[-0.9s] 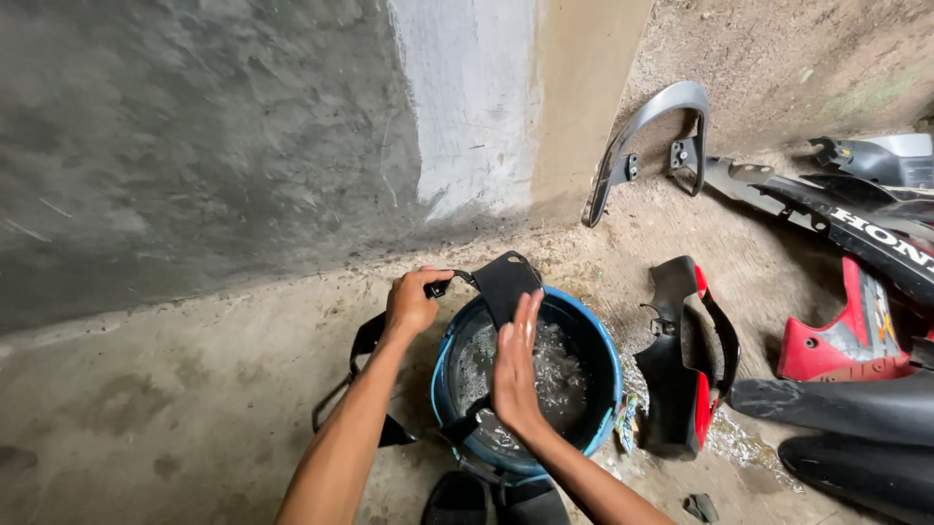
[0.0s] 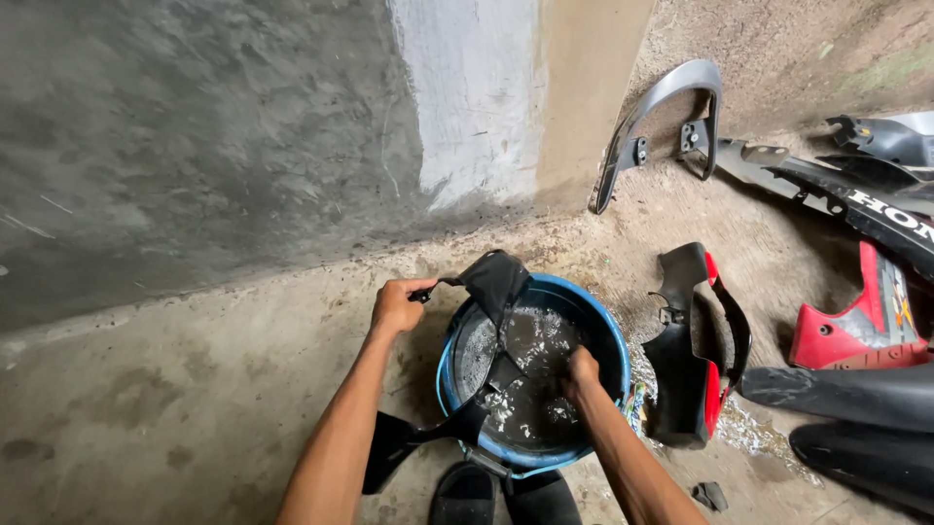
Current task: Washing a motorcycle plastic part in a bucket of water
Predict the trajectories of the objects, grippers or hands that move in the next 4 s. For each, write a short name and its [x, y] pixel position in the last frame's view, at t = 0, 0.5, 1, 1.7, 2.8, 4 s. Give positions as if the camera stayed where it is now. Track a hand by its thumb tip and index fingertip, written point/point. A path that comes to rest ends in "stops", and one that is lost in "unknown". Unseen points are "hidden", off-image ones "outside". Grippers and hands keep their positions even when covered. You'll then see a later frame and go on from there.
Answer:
left hand: [413, 309]/[436, 283] [411, 310]/[428, 285] [416, 319]/[425, 284] [405, 325]/[421, 286] [422, 301]/[433, 278] [428, 291]/[445, 271]
right hand: [579, 342]/[571, 354] [508, 307]/[490, 318] [472, 326]/[493, 310] [540, 303]/[517, 310] [594, 361]/[587, 352] [572, 336]/[556, 337]

